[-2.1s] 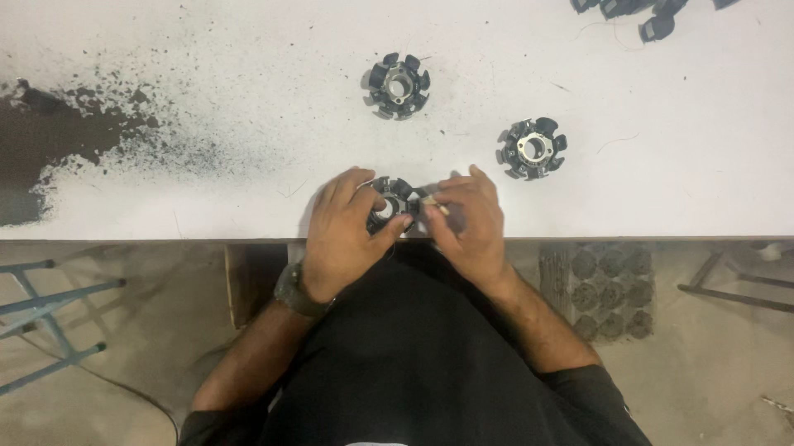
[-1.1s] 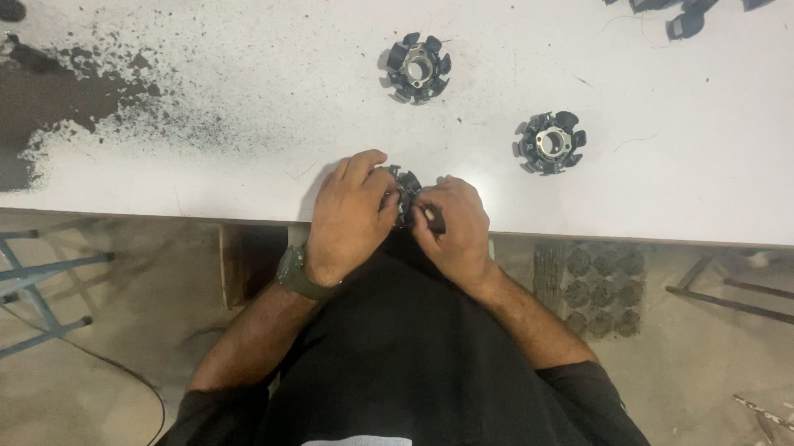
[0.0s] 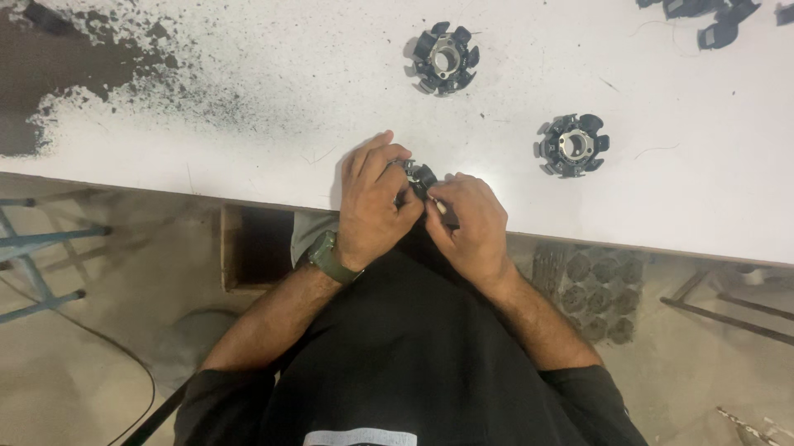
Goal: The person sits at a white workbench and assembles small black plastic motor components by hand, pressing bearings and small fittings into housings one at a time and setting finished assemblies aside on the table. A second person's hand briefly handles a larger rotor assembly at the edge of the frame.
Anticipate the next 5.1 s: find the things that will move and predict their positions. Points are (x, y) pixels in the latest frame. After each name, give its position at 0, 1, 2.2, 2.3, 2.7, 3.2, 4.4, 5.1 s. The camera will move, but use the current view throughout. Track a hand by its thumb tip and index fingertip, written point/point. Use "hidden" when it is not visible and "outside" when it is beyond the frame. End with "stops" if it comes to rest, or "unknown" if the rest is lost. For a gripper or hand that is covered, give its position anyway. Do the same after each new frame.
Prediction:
black stator ring with metal hub: (407, 190) (407, 192) (417, 200) (418, 200) (414, 200) (416, 200) (570, 158) (579, 160)
black stator ring with metal hub: (444, 58) (444, 58) (444, 58) (444, 58) (444, 58) (444, 58) (444, 135) (432, 183)
small blade with taped handle: (439, 206) (447, 197) (437, 216) (437, 216) (436, 219) (435, 220) (590, 171) (473, 186)
left hand: (407, 189)/(403, 190) (405, 191)/(397, 170) (400, 190)/(403, 177) (399, 191)/(402, 178) (395, 200)/(398, 189) (394, 202)/(397, 193) (452, 180)/(446, 81) (398, 187)/(387, 186)
right hand: (430, 202)/(434, 191) (439, 191)/(446, 182) (426, 213)/(433, 202) (425, 212)/(431, 201) (424, 213)/(431, 205) (423, 214)/(430, 208) (577, 164)/(591, 158) (465, 183)/(473, 175)

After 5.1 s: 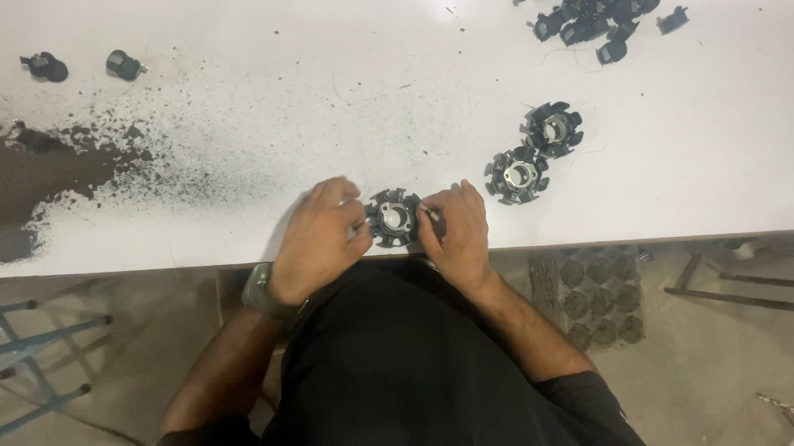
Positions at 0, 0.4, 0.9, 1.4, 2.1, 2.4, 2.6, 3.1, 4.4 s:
black stator ring with metal hub: (393, 218) (397, 218) (394, 218) (395, 217) (394, 218) (392, 219) (392, 220) (397, 225) (483, 197)
small blade with taped handle: (431, 214) (432, 223) (422, 228) (425, 226) (435, 222) (430, 219) (424, 217) (420, 230) (596, 202)
left hand: (363, 227)/(353, 229) (402, 226)/(400, 204) (394, 223)/(392, 210) (395, 215)/(391, 215) (384, 215)/(373, 196) (388, 212)/(389, 197) (386, 225)/(392, 202) (387, 213)/(384, 202) (504, 224)/(501, 165)
right hand: (423, 213)/(427, 205) (422, 222)/(427, 212) (416, 228)/(420, 214) (417, 226)/(420, 214) (425, 217)/(431, 208) (419, 217)/(424, 210) (418, 217)/(421, 205) (410, 230)/(413, 217) (590, 211)/(609, 207)

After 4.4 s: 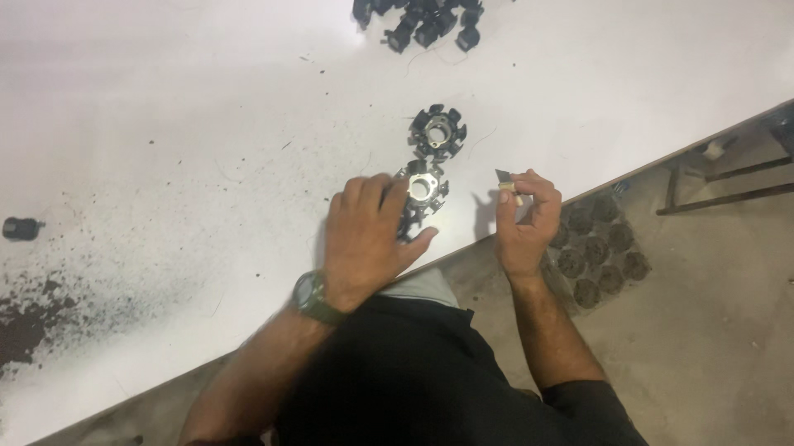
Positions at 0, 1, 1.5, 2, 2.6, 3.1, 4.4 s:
small blade with taped handle: (506, 183) (564, 170) (438, 133) (180, 380) (384, 233) (349, 279) (346, 265)
small black coil bobbin: outside outside outside hidden hidden (277, 266) (314, 288)
small black coil bobbin: (21, 228) (21, 228) (21, 228) (21, 228) (293, 248) stops
small black coil bobbin: outside outside outside outside (270, 222) stops
left hand: (427, 237)/(400, 186) (528, 179)/(531, 121) (232, 393)/(214, 382) outside (307, 242)/(287, 206) (279, 279)/(267, 261) (313, 339)/(291, 322)
right hand: (505, 193)/(519, 184) (562, 179)/(584, 164) (437, 139)/(437, 132) (174, 387)/(168, 383) (392, 240)/(391, 236) (361, 288)/(350, 288) (344, 296)/(338, 277)

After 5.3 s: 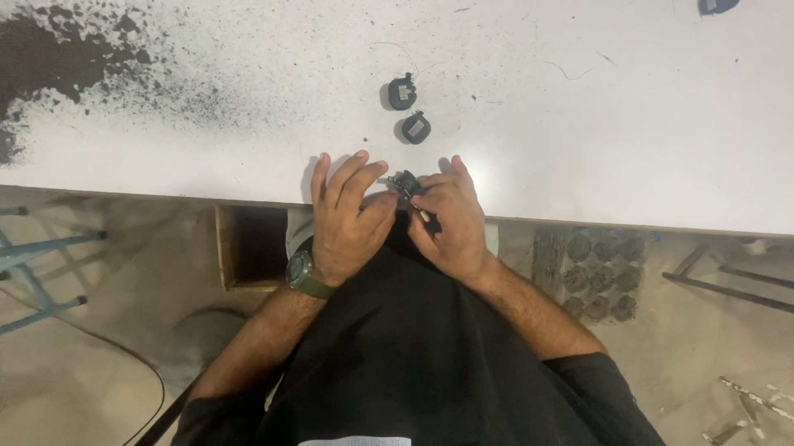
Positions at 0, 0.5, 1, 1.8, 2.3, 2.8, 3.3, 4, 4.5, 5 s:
small blade with taped handle: (422, 214) (422, 215) (425, 197) (430, 167) (424, 173) (425, 174) (431, 227) (465, 178) (479, 161) (415, 160)
small black coil bobbin: (404, 185) (406, 186) (402, 186) (404, 186) (404, 189) (406, 194) (416, 195) (458, 148) (496, 121) (496, 121)
small black coil bobbin: (416, 128) (416, 128) (416, 128) (416, 128) (416, 128) (416, 128) (416, 128) (414, 128) (407, 156) (400, 185)
left hand: (392, 199)/(391, 200) (392, 200)/(390, 196) (390, 199)/(392, 195) (383, 197)/(378, 180) (380, 196)/(380, 191) (384, 192)/(383, 187) (398, 202)/(394, 198) (420, 167)/(412, 163) (401, 168)/(401, 145) (363, 212)/(392, 184)
right hand: (416, 211)/(418, 202) (416, 211)/(419, 205) (414, 209)/(412, 210) (405, 204)/(418, 179) (404, 207)/(416, 186) (408, 214)/(419, 187) (423, 224)/(428, 214) (457, 178)/(457, 165) (475, 183)/(467, 172) (395, 201)/(407, 171)

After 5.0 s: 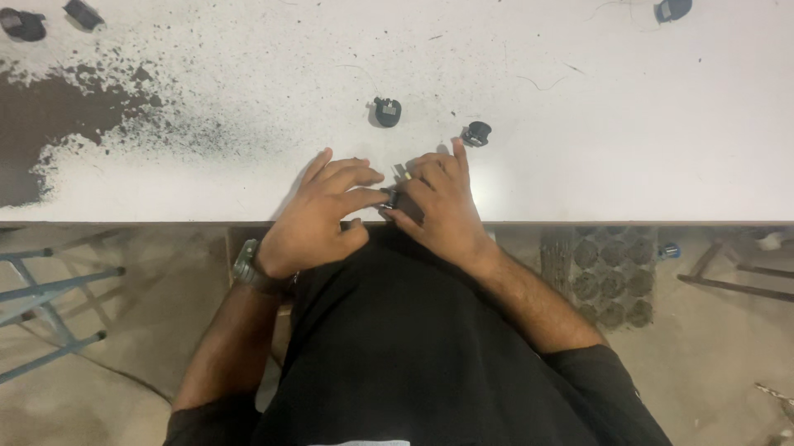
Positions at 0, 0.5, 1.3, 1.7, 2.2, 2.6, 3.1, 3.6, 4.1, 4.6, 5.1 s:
small blade with taped handle: (404, 175) (422, 183) (421, 234) (419, 236) (420, 219) (420, 205) (421, 187) (417, 189) (429, 196) (426, 234) (469, 181)
small black coil bobbin: (390, 198) (399, 202) (398, 203) (400, 203) (396, 205) (396, 205) (401, 204) (403, 205) (404, 203) (410, 209) (457, 147)
left hand: (358, 226)/(383, 198) (389, 221)/(389, 211) (389, 220)/(388, 219) (391, 218)/(390, 211) (389, 218)/(390, 213) (381, 221)/(377, 212) (389, 206)/(387, 199) (389, 218)/(389, 209) (389, 213)/(381, 210) (400, 220)/(392, 216) (407, 134)/(368, 127)
right hand: (389, 215)/(398, 186) (401, 220)/(416, 196) (412, 227)/(412, 221) (411, 230)/(412, 225) (412, 230)/(413, 231) (413, 227)/(407, 224) (403, 223)/(408, 198) (401, 223)/(409, 199) (416, 221)/(416, 204) (419, 230)/(420, 219) (464, 190)/(462, 180)

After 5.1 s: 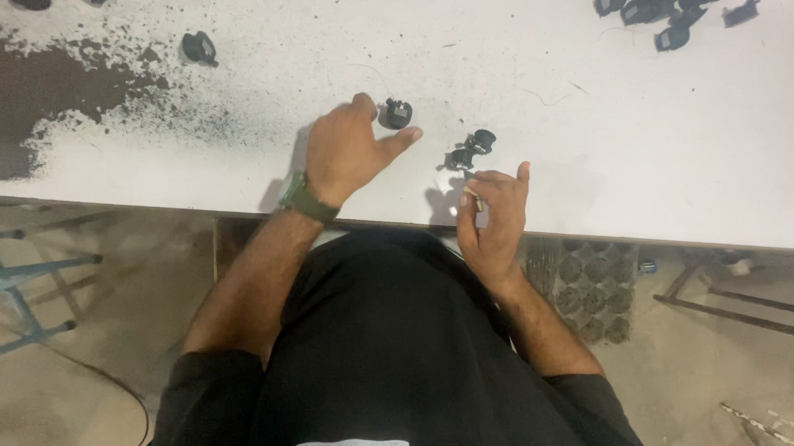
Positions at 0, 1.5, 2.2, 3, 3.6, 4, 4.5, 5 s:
small blade with taped handle: (473, 188) (438, 209) (417, 236) (412, 239) (421, 210) (427, 190) (414, 191) (411, 192)
small black coil bobbin: (397, 114) (400, 207) (398, 208) (394, 209) (390, 209) (395, 205) (395, 205) (393, 211)
left hand: (414, 138)/(374, 128) (394, 229)/(380, 213) (386, 228)/(385, 221) (380, 225)/(380, 220) (380, 224)/(380, 218) (378, 216)/(375, 202) (375, 214)/(374, 212) (372, 212)/(370, 209)
right hand: (466, 197)/(466, 187) (426, 224)/(426, 213) (407, 234)/(408, 225) (405, 234)/(406, 230) (404, 233)/(400, 231) (402, 229)/(413, 198) (393, 223)/(404, 202) (398, 230)/(401, 205)

